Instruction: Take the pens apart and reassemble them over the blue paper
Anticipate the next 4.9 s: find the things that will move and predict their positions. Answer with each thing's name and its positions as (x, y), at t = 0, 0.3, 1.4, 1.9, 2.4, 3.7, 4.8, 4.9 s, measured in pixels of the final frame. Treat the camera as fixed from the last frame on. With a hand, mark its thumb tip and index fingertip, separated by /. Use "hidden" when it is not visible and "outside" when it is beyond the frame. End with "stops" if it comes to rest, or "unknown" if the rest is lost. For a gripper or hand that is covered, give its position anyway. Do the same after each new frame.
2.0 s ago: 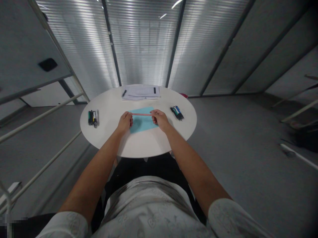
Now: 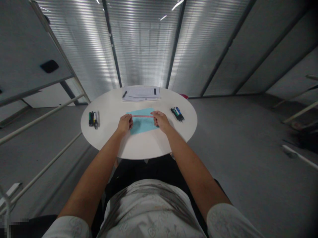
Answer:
pink pen barrel: (143, 116) (143, 116) (142, 116) (141, 116) (146, 119) (148, 115) (156, 112) (157, 112)
left hand: (132, 115)/(131, 120) (132, 115)/(131, 120) (130, 115)/(131, 119) (130, 114)/(131, 118) (128, 115)/(128, 115) (133, 123)/(132, 122) stops
right hand: (152, 112)/(152, 114) (152, 112)/(152, 114) (149, 115)/(148, 118) (150, 117)/(150, 115) (152, 114)/(153, 113) (156, 111)/(157, 111) (164, 108)/(167, 108) (165, 108)/(167, 108)

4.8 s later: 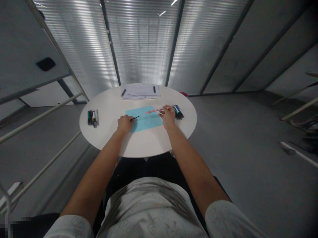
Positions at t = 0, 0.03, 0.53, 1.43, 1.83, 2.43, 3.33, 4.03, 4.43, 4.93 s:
pink pen barrel: (156, 110) (157, 110) (162, 110) (158, 109) (154, 112) (148, 114) (145, 116) stops
black ink refill: (135, 118) (135, 118) (134, 117) (135, 118) (135, 118) (139, 118) (145, 113) (143, 111) (142, 115) (141, 117)
right hand: (163, 106)/(166, 106) (164, 106)/(167, 106) (169, 104)/(169, 105) (160, 106)/(161, 106) (158, 116)/(154, 115) (149, 117)/(149, 113) (154, 112)/(152, 112) (149, 115)/(146, 115) (147, 120)/(143, 119) (146, 121)/(143, 122)

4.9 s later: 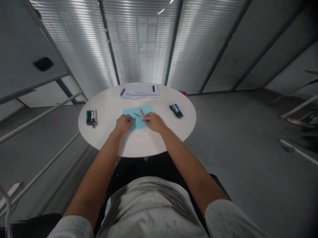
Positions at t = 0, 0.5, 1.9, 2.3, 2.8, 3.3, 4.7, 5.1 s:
left hand: (130, 121)/(132, 119) (135, 121)/(135, 120) (123, 111)/(128, 113) (125, 112)/(129, 114) (127, 114)/(131, 116) stops
right hand: (145, 121)/(142, 121) (145, 121)/(140, 122) (158, 111)/(157, 109) (153, 114)/(150, 112) (146, 121)/(143, 120) (149, 118)/(147, 118) (148, 118)/(146, 116) (144, 121)/(144, 122)

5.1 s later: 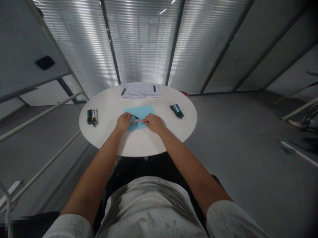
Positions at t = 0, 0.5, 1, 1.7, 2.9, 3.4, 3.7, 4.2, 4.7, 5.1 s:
pink pen barrel: (141, 120) (141, 119) (140, 115) (139, 112) (140, 116) (141, 116) (145, 112) (151, 109) (149, 111) (146, 115)
black ink refill: (135, 116) (134, 117) (130, 113) (126, 109) (127, 109) (131, 112) (138, 106) (148, 106) (146, 108) (142, 112)
left hand: (130, 114)/(133, 117) (130, 114)/(133, 118) (134, 116)/(135, 119) (132, 109)/(134, 111) (132, 109)/(133, 111) (138, 114)/(137, 116) (137, 114)/(138, 115) (136, 121)/(137, 118) (139, 122)/(139, 122) (138, 121)/(138, 121)
right hand: (145, 121)/(145, 122) (145, 120)/(145, 121) (145, 117)/(144, 117) (143, 117)/(140, 111) (142, 118)/(139, 115) (142, 117)/(139, 115) (145, 113)/(143, 110) (150, 110)/(148, 106) (148, 112)/(145, 108) (145, 115)/(143, 112)

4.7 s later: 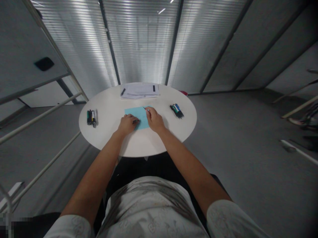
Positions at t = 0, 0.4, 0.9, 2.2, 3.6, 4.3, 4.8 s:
pink pen barrel: (148, 111) (146, 115) (141, 117) stops
black ink refill: (145, 108) (142, 112) (138, 117) hidden hidden hidden hidden
left hand: (139, 122)/(139, 122) (137, 121)/(138, 122) (136, 117)/(137, 118) (136, 115)/(136, 115) (138, 118)/(137, 118) stops
right hand: (147, 112)/(145, 108) (144, 115)/(142, 112) (142, 119)/(139, 116) (142, 118)/(138, 116) (142, 119)/(139, 118) stops

